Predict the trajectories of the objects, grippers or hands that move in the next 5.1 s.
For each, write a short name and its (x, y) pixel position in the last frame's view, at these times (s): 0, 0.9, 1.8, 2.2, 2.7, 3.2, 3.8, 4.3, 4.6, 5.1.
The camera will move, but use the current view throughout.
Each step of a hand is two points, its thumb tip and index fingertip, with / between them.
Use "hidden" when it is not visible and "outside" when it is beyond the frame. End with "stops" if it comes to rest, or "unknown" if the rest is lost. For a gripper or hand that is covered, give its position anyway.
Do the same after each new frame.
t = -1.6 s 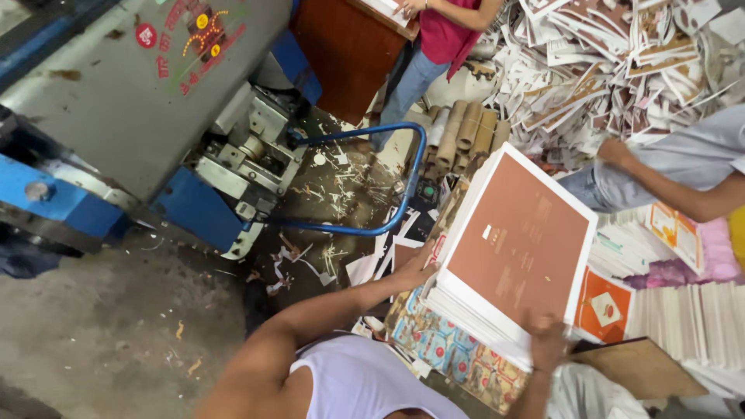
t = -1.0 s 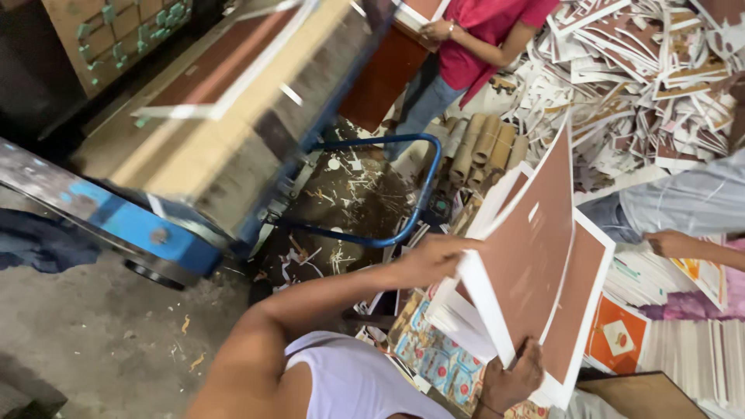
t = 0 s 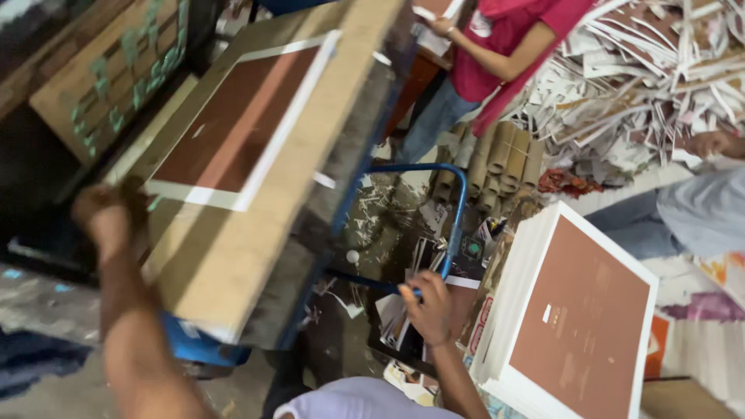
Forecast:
brown printed sheet with white border: (582, 317) (575, 320) (415, 189) (289, 151) hidden hidden hidden (343, 99) (343, 99) hidden
brown printed sheet with white border: hidden hidden (563, 319) (563, 319) (563, 319) (563, 331) (586, 360) (425, 185) (288, 140) hidden
left hand: (104, 179)/(104, 179) (512, 365)/(504, 329) (294, 243)/(301, 229) (174, 192)/(170, 187) outside (422, 343)/(442, 330) (526, 387)/(532, 352) (296, 226)/(301, 211) (183, 190)/(181, 185) outside
right hand: (403, 289)/(412, 284) outside (437, 331)/(435, 305) (341, 268)/(333, 248) (465, 350)/(467, 346) outside/(621, 417) outside/(559, 416) (434, 319)/(437, 287) (340, 245)/(334, 221) (398, 332)/(401, 331)

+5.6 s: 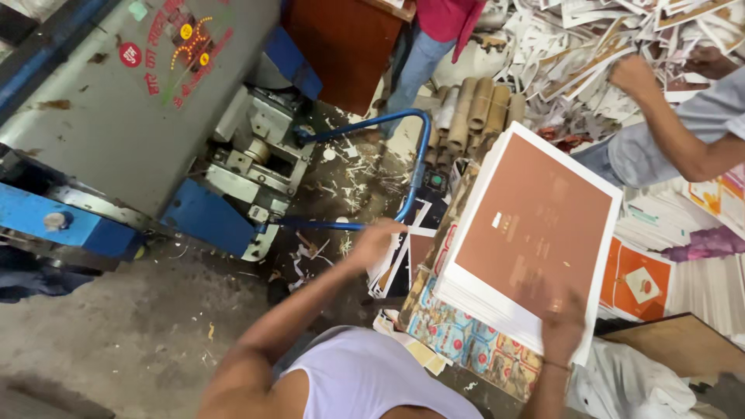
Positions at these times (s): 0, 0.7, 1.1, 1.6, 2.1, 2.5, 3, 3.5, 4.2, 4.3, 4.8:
brown printed sheet with white border: (533, 227) (521, 202) (375, 112) (223, 62) (223, 62) (223, 62) (223, 62) (223, 62) hidden hidden hidden
brown printed sheet with white border: hidden (558, 238) (558, 238) (558, 238) (558, 238) (530, 237) (542, 215) (392, 101) outside stops
brown printed sheet with white border: hidden hidden hidden hidden hidden hidden hidden (540, 214) (540, 214) (540, 214) (531, 227)
left hand: (389, 232)/(400, 222) (445, 237)/(456, 204) (259, 156)/(263, 146) (112, 118)/(109, 122) (13, 189)/(23, 184) (401, 246)/(412, 229) (469, 248)/(470, 214) (279, 159)/(286, 145) (62, 126)/(60, 120) (9, 150)/(7, 145) (299, 216)/(310, 202)
right hand: (549, 302)/(558, 286) (498, 302)/(523, 286) (392, 219)/(389, 190) (326, 165)/(328, 151) (525, 277)/(548, 266) (571, 319)/(612, 327) (480, 298)/(506, 281) (413, 232)/(418, 202) (355, 193)/(363, 189) (366, 217)/(372, 219) (474, 281)/(481, 271)

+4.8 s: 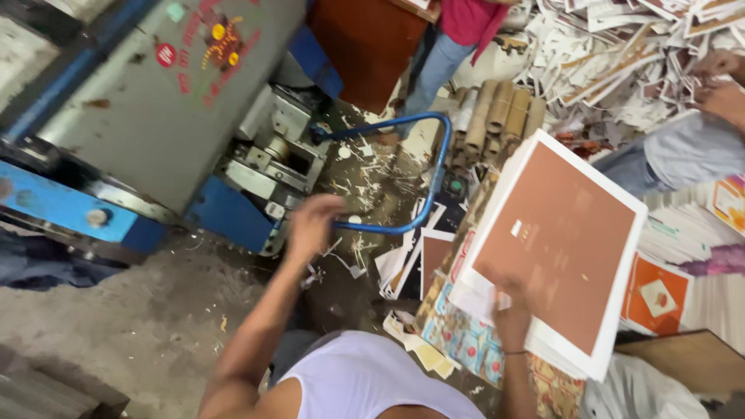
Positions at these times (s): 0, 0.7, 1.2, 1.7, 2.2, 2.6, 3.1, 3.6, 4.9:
brown printed sheet with white border: (556, 242) (579, 249) (409, 101) (228, 40) (228, 40) (228, 40) (228, 40) (228, 40) hidden
brown printed sheet with white border: hidden hidden (560, 234) (560, 234) (560, 234) (571, 240) (585, 243) (425, 110) hidden
brown printed sheet with white border: hidden hidden hidden hidden hidden hidden hidden (554, 222) (566, 247)
left hand: (325, 218)/(337, 205) (510, 267)/(513, 233) (292, 152)/(299, 140) (148, 112)/(137, 111) (78, 159)/(85, 158) (458, 258)/(467, 245) (516, 269)/(519, 233) (303, 154)/(309, 143) (358, 213)/(369, 208)
right hand: (494, 293)/(501, 283) (519, 322)/(546, 310) (428, 226)/(432, 196) (327, 160)/(324, 140) (376, 268)/(374, 262) (594, 318)/(621, 306) (530, 326)/(558, 315) (436, 234)/(440, 202) (497, 305)/(495, 290)

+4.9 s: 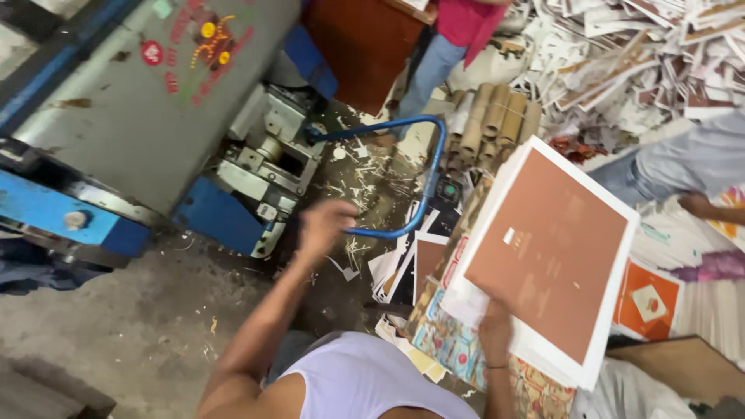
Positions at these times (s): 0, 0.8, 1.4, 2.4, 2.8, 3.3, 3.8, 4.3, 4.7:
brown printed sheet with white border: (547, 250) (566, 232) (294, 74) hidden hidden (202, 68) (202, 68) hidden hidden
brown printed sheet with white border: hidden (592, 261) (592, 261) (542, 240) (547, 244) (519, 203) (316, 94) (226, 70) (226, 70)
left hand: (339, 218)/(350, 213) (479, 266)/(501, 241) (218, 140)/(220, 134) (282, 206)/(290, 193) (466, 267)/(455, 236) (434, 229)/(448, 211) (226, 147)/(229, 140) (78, 134)/(78, 137) (155, 183)/(164, 179)
right hand: (481, 309)/(479, 294) (533, 331)/(561, 322) (349, 178)/(340, 152) (574, 322)/(605, 320) (526, 322)/(560, 312) (503, 315)/(532, 301) (358, 187)/(349, 160) (385, 212)/(391, 208) (387, 300)/(382, 286)

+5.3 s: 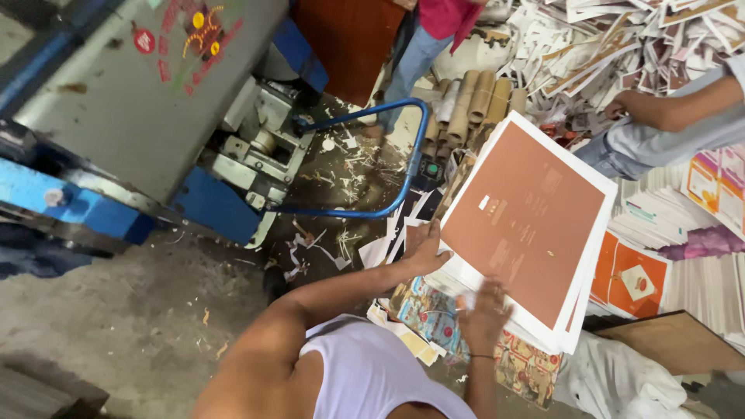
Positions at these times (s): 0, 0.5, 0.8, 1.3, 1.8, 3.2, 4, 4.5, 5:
brown printed sheet with white border: (524, 221) (538, 230) (526, 220) (527, 216) (522, 222) (317, 64) (135, 30) stops
brown printed sheet with white border: hidden hidden hidden hidden hidden (476, 181) (476, 181) (513, 218) (518, 216)
left hand: (450, 246)/(444, 217) (432, 247)/(429, 219) (437, 235)/(428, 208) (458, 271)/(445, 237) (443, 261)/(435, 236) (242, 144)/(248, 133) outside (387, 228)/(396, 214) (447, 244)/(438, 212)
right hand: (470, 298)/(495, 279) (475, 301)/(488, 285) (580, 330)/(589, 329) (586, 314)/(584, 322) (567, 335)/(604, 323) (375, 192)/(370, 165) (447, 268)/(457, 255) (528, 309)/(543, 298) (454, 289)/(477, 271)

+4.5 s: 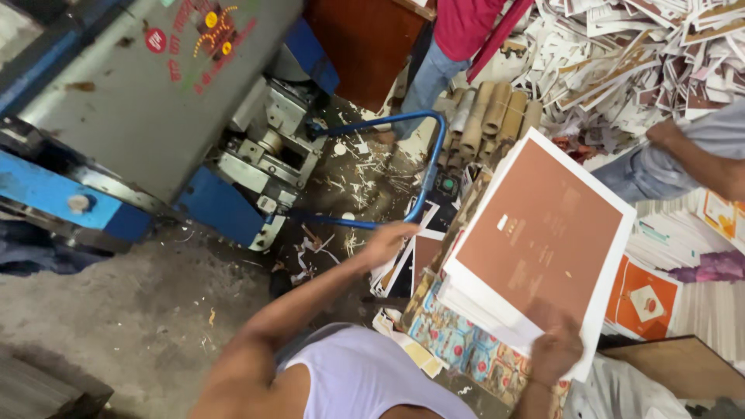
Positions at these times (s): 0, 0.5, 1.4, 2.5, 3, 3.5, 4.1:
brown printed sheet with white border: (541, 236) (548, 234) (316, 83) hidden hidden (257, 73) hidden
brown printed sheet with white border: hidden hidden (503, 203) (536, 246) (546, 228) (426, 102) (272, 70)
left hand: (408, 238)/(418, 225) (469, 257)/(460, 224) (238, 135)/(240, 130) (408, 235)/(411, 215) (478, 252)/(478, 224) (300, 162)/(311, 146) (168, 122)/(163, 119)
right hand: (551, 329)/(567, 318) (474, 304)/(498, 286) (355, 182)/(350, 158) (527, 322)/(564, 317) (481, 311)/(509, 297) (435, 243)/(447, 217) (351, 184)/(353, 169)

